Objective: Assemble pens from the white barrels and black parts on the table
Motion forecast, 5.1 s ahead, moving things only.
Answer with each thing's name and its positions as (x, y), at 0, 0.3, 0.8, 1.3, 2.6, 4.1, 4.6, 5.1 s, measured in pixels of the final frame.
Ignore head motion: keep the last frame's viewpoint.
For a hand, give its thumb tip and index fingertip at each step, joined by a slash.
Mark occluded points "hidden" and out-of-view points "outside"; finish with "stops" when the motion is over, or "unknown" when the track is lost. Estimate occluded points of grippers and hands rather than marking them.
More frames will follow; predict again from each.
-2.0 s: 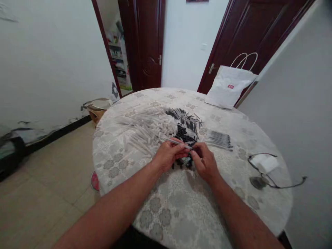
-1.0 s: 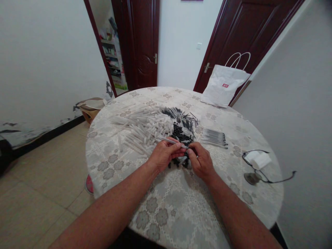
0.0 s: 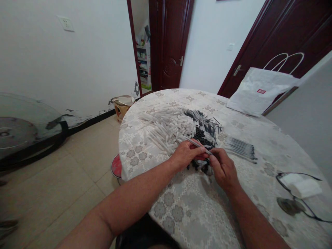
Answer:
translucent pen cap: hidden hidden hidden hidden (183, 134) (185, 137) (185, 139) (188, 140)
left hand: (209, 151)/(204, 150) (195, 151)/(194, 153) (163, 157)/(166, 154) (164, 158)/(165, 157) (185, 136)/(184, 132) (186, 137)/(185, 137) stops
right hand: (211, 156)/(209, 156) (210, 156)/(208, 154) (213, 156)/(211, 152) (211, 158)/(208, 154) (213, 154)/(211, 151) (210, 156)/(208, 152) (208, 158)/(203, 152) (209, 151)/(206, 155)

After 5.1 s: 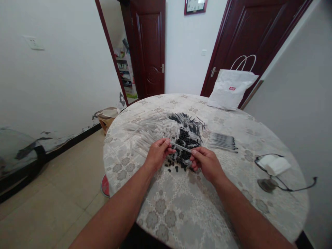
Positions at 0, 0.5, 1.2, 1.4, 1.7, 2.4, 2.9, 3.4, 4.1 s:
translucent white pen barrel: (182, 147) (194, 145) (217, 146) (217, 146) (225, 152) stops
left hand: (170, 141)/(170, 142) (180, 149)/(180, 147) (164, 161)/(161, 163) (163, 164)/(160, 164) (165, 166)/(160, 165) (160, 161)/(157, 162) (161, 161)/(158, 162) (175, 141)/(172, 144) (180, 139)/(178, 139)
right hand: (191, 150)/(190, 154) (199, 149)/(197, 148) (221, 148)/(221, 147) (220, 147)/(220, 147) (208, 147)/(207, 146) (201, 150)/(199, 148) (202, 150)/(202, 150) (202, 149)/(202, 148) (201, 142)/(203, 143)

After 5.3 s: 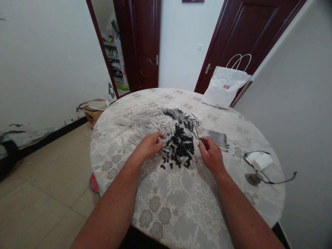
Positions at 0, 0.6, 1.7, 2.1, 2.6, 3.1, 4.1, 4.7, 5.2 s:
translucent white pen barrel: hidden hidden hidden hidden (120, 160) (133, 147) (164, 130) (167, 134) (176, 144)
thin black ink refill: (197, 133) (195, 138) (187, 144) (187, 144) (186, 146) (184, 145) (188, 141) (188, 141) hidden
left hand: (163, 143)/(165, 140) (137, 147)/(140, 145) (139, 162)/(142, 159) (111, 149)/(110, 146) (123, 161)/(123, 163) (135, 148)/(134, 149) (165, 127)/(169, 130) (168, 131)/(171, 134) (178, 141)/(183, 146)
right hand: (200, 143)/(199, 140) (195, 147)/(193, 143) (194, 147)/(191, 146) (193, 149)/(190, 148) (192, 149)/(190, 148) (191, 149)/(188, 149) (200, 146)/(197, 145) (200, 145)/(197, 144) (186, 153)/(186, 153)

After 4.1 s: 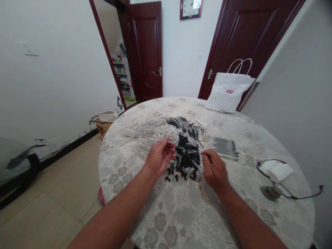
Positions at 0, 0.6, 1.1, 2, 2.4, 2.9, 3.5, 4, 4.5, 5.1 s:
translucent white pen barrel: (167, 142) (170, 145) (180, 155) (169, 145) (171, 146) (177, 151) (178, 151) (178, 153) (180, 154) (180, 156)
small black pen end plug: hidden hidden hidden hidden (176, 170) (191, 153) (191, 154) (192, 156) (192, 157) hidden
left hand: (168, 139)/(172, 141) (171, 142)/(175, 145) (182, 152)/(187, 156) (167, 141)/(172, 144) (171, 143)/(176, 146) (180, 150)/(184, 150) (182, 152)/(185, 151) (183, 153)/(186, 153) (184, 154)/(187, 154) (185, 156)/(189, 156)
right hand: (205, 157)/(202, 156) (205, 155)/(202, 155) (191, 164)/(191, 164) (181, 179)/(179, 181) (180, 178)/(180, 182) (193, 158)/(192, 154) (192, 158)/(191, 155) (192, 157)/(191, 156) (193, 160)/(192, 160) (194, 161)/(193, 164)

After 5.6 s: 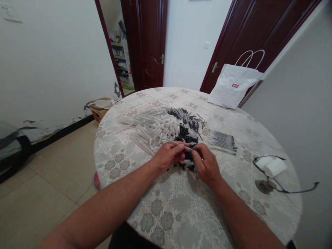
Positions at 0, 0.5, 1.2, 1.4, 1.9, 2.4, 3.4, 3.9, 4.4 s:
translucent white pen barrel: (180, 147) (180, 145) (182, 148) (183, 149) (183, 153) (179, 148) (180, 148) (177, 149) (177, 148)
translucent pen cap: hidden hidden hidden hidden hidden (157, 143) (159, 134) (164, 140) (164, 142)
left hand: (186, 146)/(189, 147) (185, 145)/(188, 146) (186, 146)/(189, 149) (186, 147)/(189, 149) (187, 147)/(188, 152) (159, 144)/(160, 145) (157, 134)/(157, 132) (162, 138)/(162, 136) (163, 140)/(164, 137)
right hand: (194, 152)/(193, 153) (194, 152)/(193, 153) (194, 152)/(193, 160) (194, 153)/(192, 160) (194, 153)/(192, 163) (190, 157)/(188, 155) (190, 158)/(186, 152) stops

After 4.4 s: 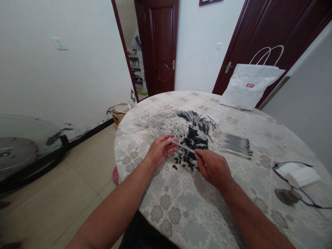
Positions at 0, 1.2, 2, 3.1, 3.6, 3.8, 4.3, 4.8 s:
translucent white pen barrel: (184, 147) (195, 150) (230, 152) hidden hidden (246, 162) stops
left hand: (172, 140)/(173, 137) (185, 150)/(186, 147) unknown
right hand: (197, 158)/(193, 153) (195, 156)/(192, 155) (233, 154)/(230, 153) (219, 149)/(221, 151) (221, 149)/(220, 147) (220, 147)/(219, 145) stops

